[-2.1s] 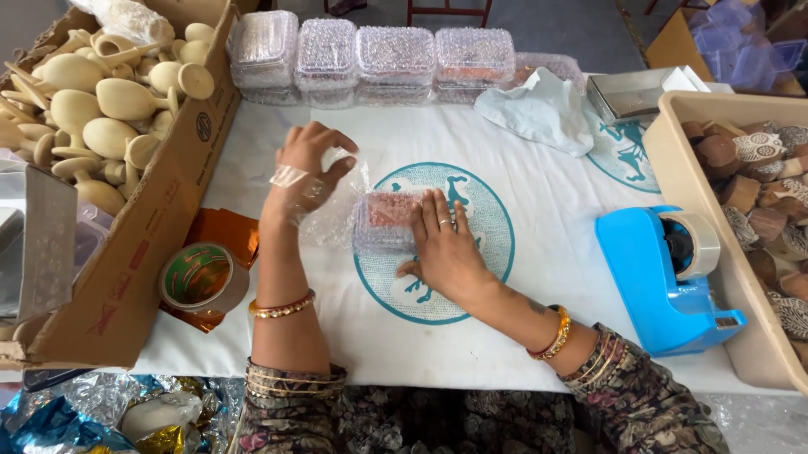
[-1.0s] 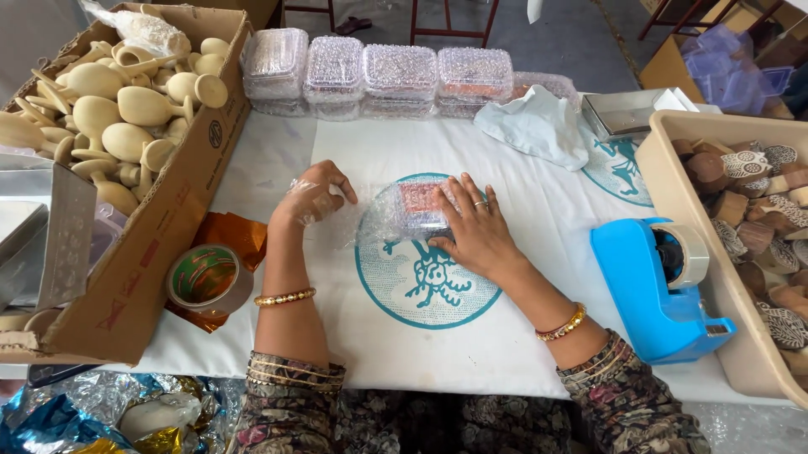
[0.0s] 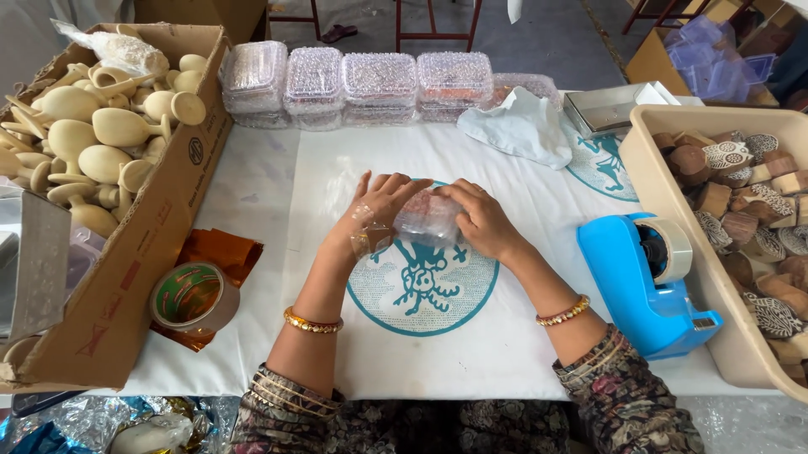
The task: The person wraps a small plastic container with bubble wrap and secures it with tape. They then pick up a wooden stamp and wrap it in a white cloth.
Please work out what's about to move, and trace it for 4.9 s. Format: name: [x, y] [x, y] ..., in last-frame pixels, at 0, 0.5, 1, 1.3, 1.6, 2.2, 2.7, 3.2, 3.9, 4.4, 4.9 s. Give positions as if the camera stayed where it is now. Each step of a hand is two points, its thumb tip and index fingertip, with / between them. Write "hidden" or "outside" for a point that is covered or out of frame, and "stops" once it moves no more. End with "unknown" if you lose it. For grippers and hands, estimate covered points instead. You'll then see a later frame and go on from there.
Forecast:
small plastic container in bubble wrap: [427, 214] [409, 207] [409, 206] [405, 206] [407, 207] [410, 208] [412, 209] [408, 208] [414, 223] [417, 226] [415, 230]
left hand: [390, 232]/[429, 180] [376, 202]/[392, 183] [391, 206]/[396, 167] [386, 211]/[369, 216] [384, 211]/[373, 211] [397, 204]/[400, 178] [394, 209]/[402, 183] [389, 205]/[368, 165] [395, 198]/[368, 166] [390, 193]/[385, 181] [382, 206]/[398, 192]
right hand: [458, 214]/[436, 195] [415, 234]/[421, 206] [408, 219]/[429, 197] [403, 220]/[427, 205] [404, 220]/[427, 206] [403, 221]/[427, 209] [407, 220]/[425, 206] [406, 222]/[426, 207] [422, 201]/[428, 198] [419, 182]/[403, 160] [425, 185]/[400, 177]

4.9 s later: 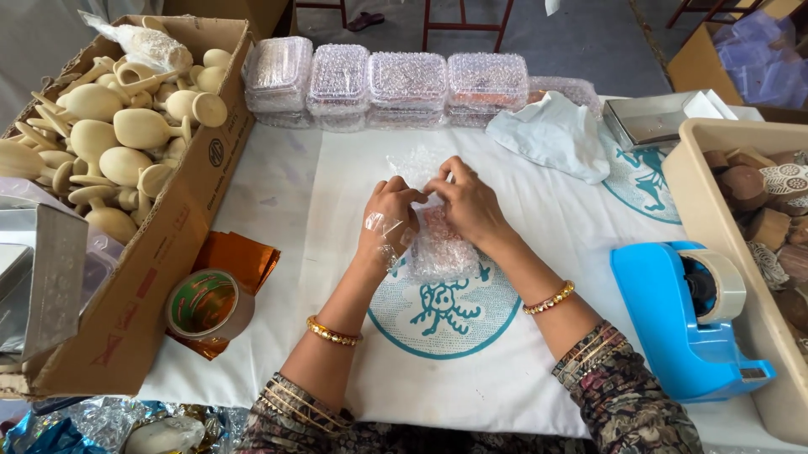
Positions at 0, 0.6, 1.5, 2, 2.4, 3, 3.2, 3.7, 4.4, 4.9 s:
left hand: [406, 214]/[424, 200] [411, 219]/[419, 187] [413, 175]/[403, 176] [421, 172]/[406, 163] [431, 182]/[413, 151] [423, 190]/[430, 153] [425, 208]/[429, 172] [417, 223]/[431, 181] [400, 222]/[431, 203] [400, 221]/[433, 203]
right hand: [451, 194]/[426, 185] [433, 190]/[435, 186] [442, 209]/[435, 210] [443, 214]/[425, 206] [439, 219]/[422, 207] [434, 205]/[462, 150] [434, 207]/[452, 156] [452, 210]/[443, 211] [450, 226]/[439, 228] [455, 223]/[437, 214]

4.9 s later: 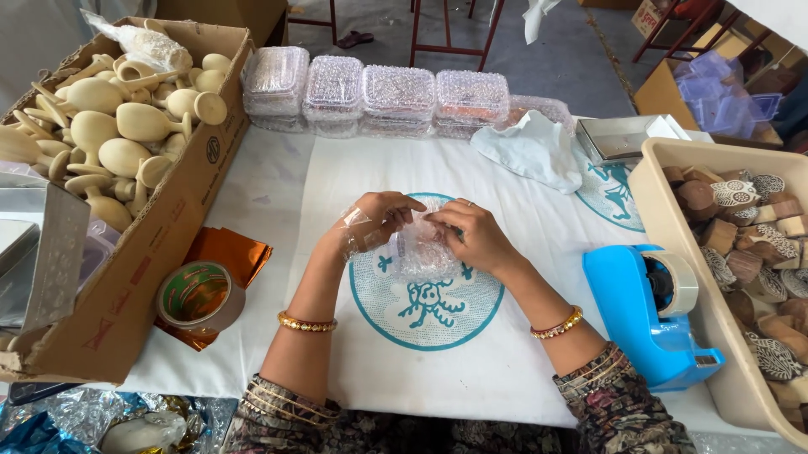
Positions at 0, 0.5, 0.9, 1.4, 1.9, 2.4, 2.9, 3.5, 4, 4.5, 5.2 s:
left hand: [392, 226]/[424, 209] [409, 229]/[425, 216] [410, 233]/[428, 224] [409, 235]/[434, 222] [428, 245]/[435, 235] [407, 248]/[439, 232] [406, 245]/[427, 231] [405, 247]/[427, 238] [426, 251]/[427, 239] [428, 253]/[425, 235] [436, 271]/[427, 235]
right hand: [444, 229]/[427, 220] [440, 220]/[435, 216] [445, 219]/[440, 216] [455, 237]/[439, 236] [412, 258]/[408, 233] [455, 205]/[457, 206] [443, 235]/[443, 233] [447, 247]/[433, 244] [444, 268]/[438, 234] [434, 243]/[444, 229] [436, 263]/[427, 221]

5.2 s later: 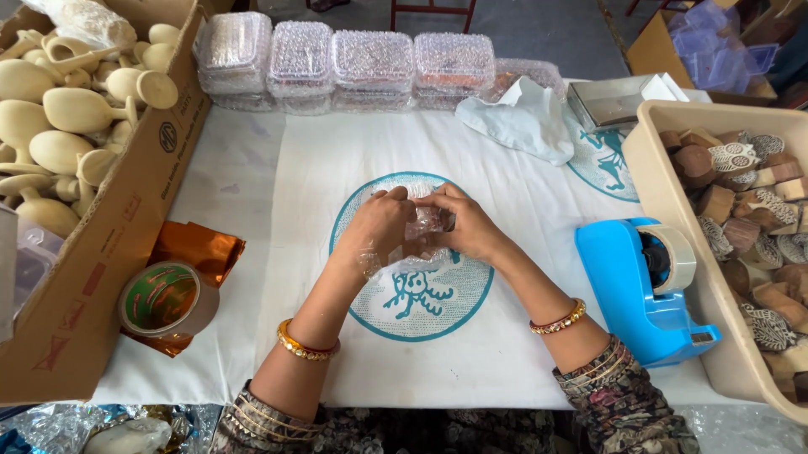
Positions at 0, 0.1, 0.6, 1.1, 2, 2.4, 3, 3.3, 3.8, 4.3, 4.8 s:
small plastic container in bubble wrap: [423, 232] [424, 229] [421, 235] [424, 231] [422, 233] [414, 234] [429, 206] [439, 196] [448, 218] [449, 221] [411, 178]
left hand: [423, 257]/[412, 218] [422, 255]/[414, 219] [411, 231]/[409, 222] [418, 245]/[411, 223] [417, 237]/[415, 221] [377, 221]/[403, 205] [402, 234]/[427, 165] [432, 228]/[428, 185] [438, 216]/[433, 193] [436, 210]/[431, 181] [381, 172]/[375, 159]
right hand: [424, 247]/[412, 203] [422, 240]/[414, 205] [425, 228]/[417, 204] [419, 255]/[415, 208] [435, 213]/[428, 198] [418, 298]/[405, 235] [432, 228]/[447, 181] [437, 226]/[454, 168] [449, 206]/[448, 181] [449, 208]/[445, 186] [439, 212]/[442, 184]

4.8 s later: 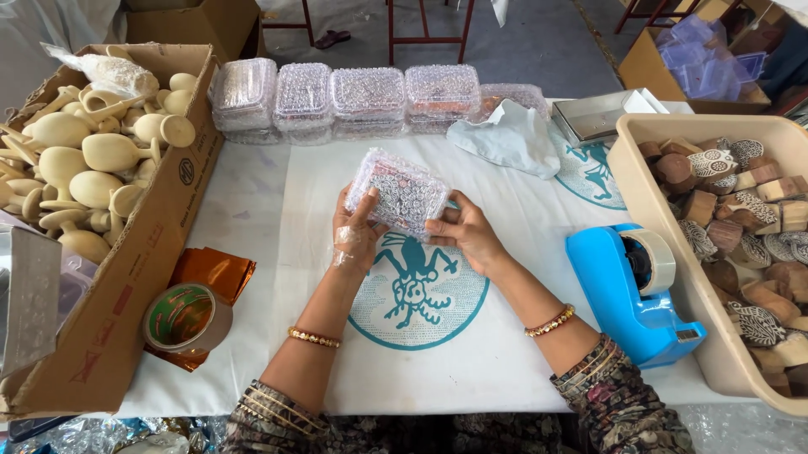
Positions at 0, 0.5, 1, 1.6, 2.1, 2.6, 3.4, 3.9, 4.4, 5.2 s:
small plastic container in bubble wrap: [399, 194] [424, 195] [521, 75] [520, 91] [519, 97] stops
white cloth: [506, 137] [506, 137] [506, 137] [506, 137] [506, 137] [486, 139] [290, 188] [233, 209] [269, 216] [269, 216]
left hand: [371, 190]/[367, 179] [386, 198]/[391, 202] [409, 210]/[390, 195] [414, 218]/[396, 201] [415, 220]/[403, 202] [412, 216]/[391, 196] [414, 234]/[423, 225] [394, 224]/[404, 216] [417, 255]/[423, 238] [418, 266]/[423, 240]
right hand: [426, 224]/[430, 198] [450, 196]/[446, 185] [547, 82]/[540, 80] [539, 80]/[538, 88] [540, 90]/[566, 92] [497, 119]/[491, 110] [278, 196]/[269, 188] [265, 263]/[236, 259] [378, 272]/[357, 258] [386, 293]/[386, 292]

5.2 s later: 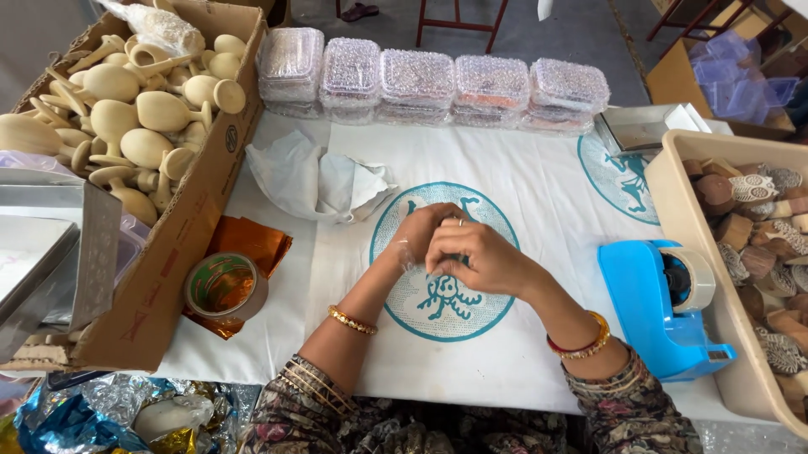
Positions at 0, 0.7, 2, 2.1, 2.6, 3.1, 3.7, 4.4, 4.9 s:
white cloth: [316, 179] [316, 179] [316, 179] [316, 179] [316, 179] [316, 179] [299, 178] [289, 179] hidden
scraps of clear tape: [407, 252] hidden [446, 203] [454, 204] [450, 200] [447, 208] [459, 202] hidden hidden
left hand: [456, 246]/[464, 220] [465, 240]/[467, 229] [446, 200]/[447, 200] [448, 202]/[450, 201] [449, 199]/[449, 207] [442, 204]/[446, 211] [385, 203]/[361, 169] [365, 207]/[336, 172] [352, 210]/[321, 179]
right hand: [433, 269]/[434, 267] [411, 268]/[402, 235] [454, 202]/[453, 199] [458, 197]/[459, 198] [454, 201]/[455, 197] [450, 209]/[450, 203] [454, 202]/[463, 210] [704, 248]/[714, 249] outside

